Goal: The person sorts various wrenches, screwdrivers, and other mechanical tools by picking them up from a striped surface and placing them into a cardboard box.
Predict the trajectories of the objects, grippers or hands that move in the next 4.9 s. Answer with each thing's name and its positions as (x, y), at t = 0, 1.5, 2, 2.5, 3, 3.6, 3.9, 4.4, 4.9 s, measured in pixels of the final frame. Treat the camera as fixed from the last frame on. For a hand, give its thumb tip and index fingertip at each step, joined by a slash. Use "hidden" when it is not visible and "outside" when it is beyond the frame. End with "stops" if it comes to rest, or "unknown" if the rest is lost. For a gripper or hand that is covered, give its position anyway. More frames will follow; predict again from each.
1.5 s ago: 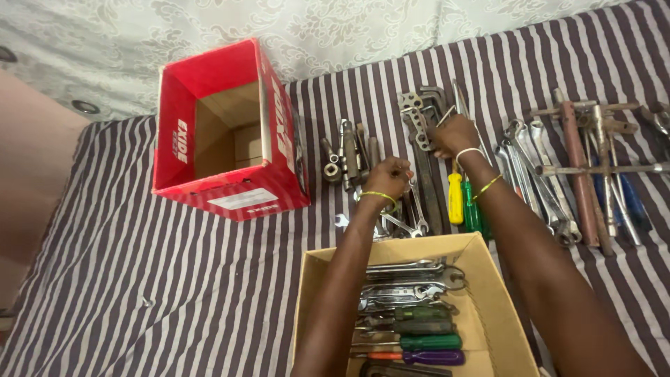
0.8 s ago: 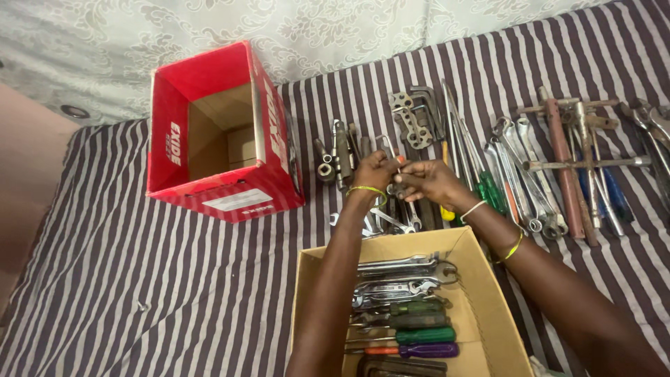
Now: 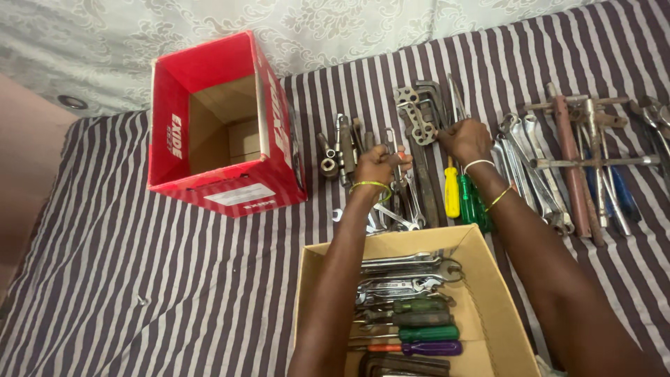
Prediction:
thin silver hex key: (394, 147) (359, 169) (365, 231) (397, 268) (410, 278) (418, 320) (422, 341) (429, 376) hidden
grey hex key: hidden (374, 206) (378, 258) (401, 291) (404, 281) (383, 272) (404, 272) (431, 279) (433, 349)
short dark hex key: (438, 120) (446, 213) (421, 345) hidden hidden hidden hidden hidden hidden
left hand: (400, 154)/(398, 157) (371, 181)/(373, 169) (376, 237)/(381, 227) (407, 265)/(409, 264) (414, 278)/(415, 265) (376, 252)/(371, 249) (389, 258)/(377, 248) (403, 285)/(397, 282) (414, 356)/(418, 347)
right hand: (437, 135)/(445, 139) (486, 235)/(463, 227) (432, 346)/(427, 346) (448, 344)/(447, 348) (434, 306)/(430, 292) (446, 317)/(440, 309) (452, 350)/(453, 356) (465, 335)/(454, 309) (451, 361)/(453, 350)

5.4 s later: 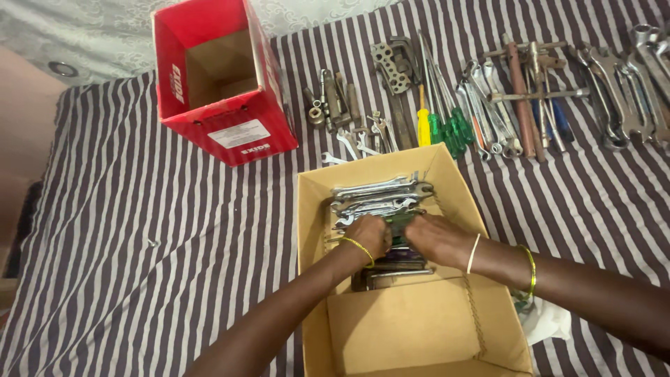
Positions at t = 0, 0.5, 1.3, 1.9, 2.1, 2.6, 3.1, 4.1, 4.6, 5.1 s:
slim steel hex key: hidden hidden hidden (375, 72) (378, 68) (387, 67) (392, 48) (412, 186) (358, 183) (381, 199)
long dark hex key: hidden hidden hidden hidden hidden (409, 54) (416, 26) (428, 182) (405, 176) (396, 192)
left hand: (385, 245)/(385, 246) (386, 184)/(389, 184) (389, 95)/(379, 75) (384, 83)/(371, 74) (382, 79)/(375, 71) (389, 75)/(388, 70) (396, 66)/(394, 62) (412, 192)/(414, 183) (351, 181)/(352, 169) (372, 201)/(382, 198)
right hand: (420, 239)/(422, 244) (417, 188)/(414, 185) (392, 87)/(393, 82) (390, 79)/(390, 83) (396, 80)/(394, 82) (412, 64)/(419, 62) (431, 54)/(427, 59) (455, 221)/(450, 219) (425, 183)/(425, 182) (425, 194)/(424, 195)

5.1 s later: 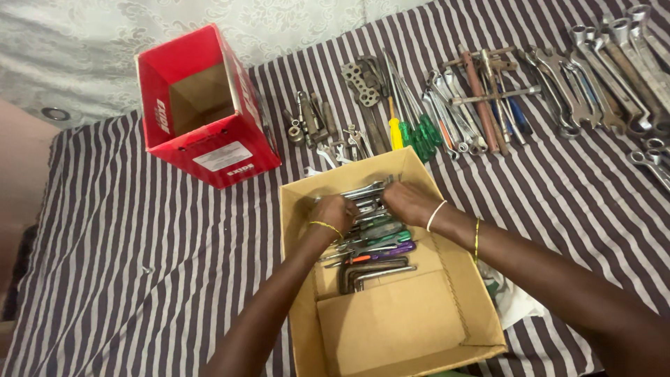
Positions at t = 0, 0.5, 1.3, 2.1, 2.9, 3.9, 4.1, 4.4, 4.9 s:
brown cardboard box: (387, 272) (387, 272) (382, 270) (584, 244) (601, 255) (623, 240) (622, 240) (612, 254) (598, 268)
white cloth with green stripes: (511, 297) (511, 297) (511, 297) hidden hidden hidden (461, 262) (365, 270) (390, 245)
left hand: (350, 218)/(358, 214) (312, 190)/(308, 180) (288, 246)/(274, 243) (464, 189)/(448, 186) (460, 206)/(468, 214) (500, 257)/(507, 263) (454, 243)/(451, 247) (364, 244)/(365, 238) (432, 150)/(426, 140)
right hand: (399, 206)/(399, 207) (405, 188)/(403, 188) (447, 213)/(447, 198) outside outside outside/(650, 320) outside/(657, 334) outside/(661, 374) (567, 249)/(571, 261)

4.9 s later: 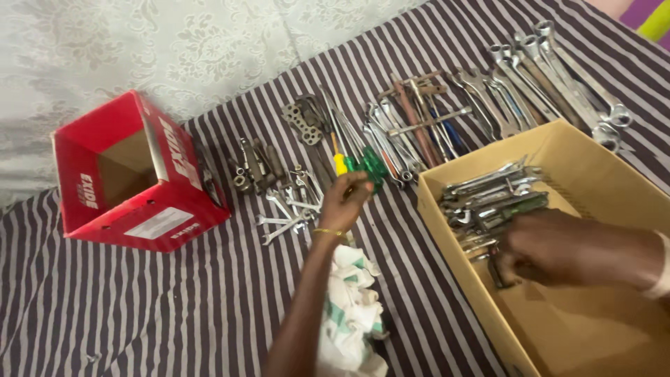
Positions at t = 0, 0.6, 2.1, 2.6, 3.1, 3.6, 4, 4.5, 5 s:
flat multi-hole spanners: (301, 124) (301, 124) (440, 135) (511, 190) (505, 193) (501, 193) (502, 191) (505, 186) (492, 195)
left hand: (377, 192)/(371, 182) (326, 195)/(321, 191) (395, 141)/(397, 133) (490, 199)/(471, 188) (472, 200)/(470, 195) (465, 197)/(467, 191) (477, 203)/(465, 195) (487, 192)/(470, 186) (353, 156)/(347, 148)
right hand: (514, 271)/(521, 283) (323, 135)/(318, 134) (480, 120)/(473, 120) (544, 191)/(541, 182) (529, 191)/(526, 181) (525, 189)/(526, 178) (525, 190)/(525, 176) (525, 188)/(528, 171) (432, 134)/(428, 124)

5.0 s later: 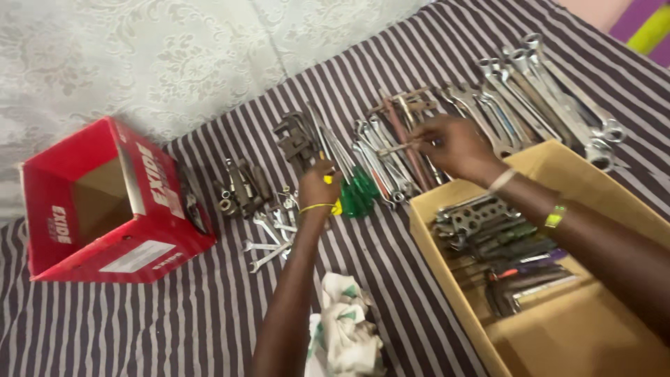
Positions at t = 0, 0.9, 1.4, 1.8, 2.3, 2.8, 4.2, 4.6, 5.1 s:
large dark hex key: hidden (302, 117) (302, 117) (302, 117) (302, 117) hidden (299, 112) (294, 108) (344, 88)
small brownish hex key: hidden hidden hidden hidden hidden (285, 136) (304, 170) (307, 171) (306, 154)
left hand: (340, 171)/(333, 162) (314, 182)/(302, 184) (304, 181)/(297, 181) (305, 179)/(300, 180) (305, 179)/(299, 179) (303, 169)/(297, 179) (308, 166)/(314, 164) (308, 168)/(315, 166) (312, 150)/(321, 147)
right hand: (417, 148)/(414, 137) (319, 177)/(317, 167) (320, 138)/(320, 137) (315, 141)/(317, 141) (308, 142)/(309, 137) (300, 127)/(300, 129) (310, 126)/(320, 126) (304, 100)/(309, 104) (385, 61)/(383, 64)

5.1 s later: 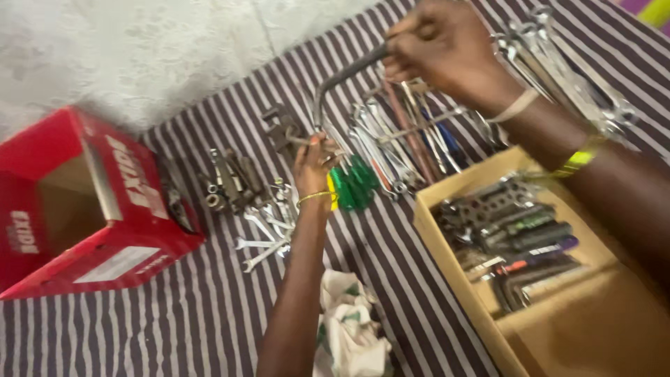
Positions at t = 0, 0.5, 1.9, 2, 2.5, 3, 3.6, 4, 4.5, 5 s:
flat multi-hole spanners: (490, 203) (490, 203) (490, 203) (490, 203) (519, 204) (516, 197) (520, 200) (509, 217) stops
large dark hex key: (354, 69) (599, 205) (514, 229) (515, 230) (510, 238) stops
small brownish hex key: (307, 142) (501, 197) hidden hidden hidden hidden hidden hidden hidden hidden
left hand: (313, 139)/(322, 135) (517, 215)/(526, 204) (481, 239)/(477, 231) (481, 237)/(478, 228) (500, 221)/(504, 215) (500, 200)/(503, 196) (494, 200)/(498, 194) (456, 193)/(456, 182) (291, 239)/(288, 225) (301, 249)/(292, 236)
right hand: (402, 37)/(399, 41) outside (554, 221)/(543, 218) (551, 220)/(545, 218) (558, 218)/(546, 195) (533, 204)/(534, 197) (527, 206)/(525, 196) (498, 173)/(497, 163) (334, 220)/(331, 221) (308, 229)/(311, 227)

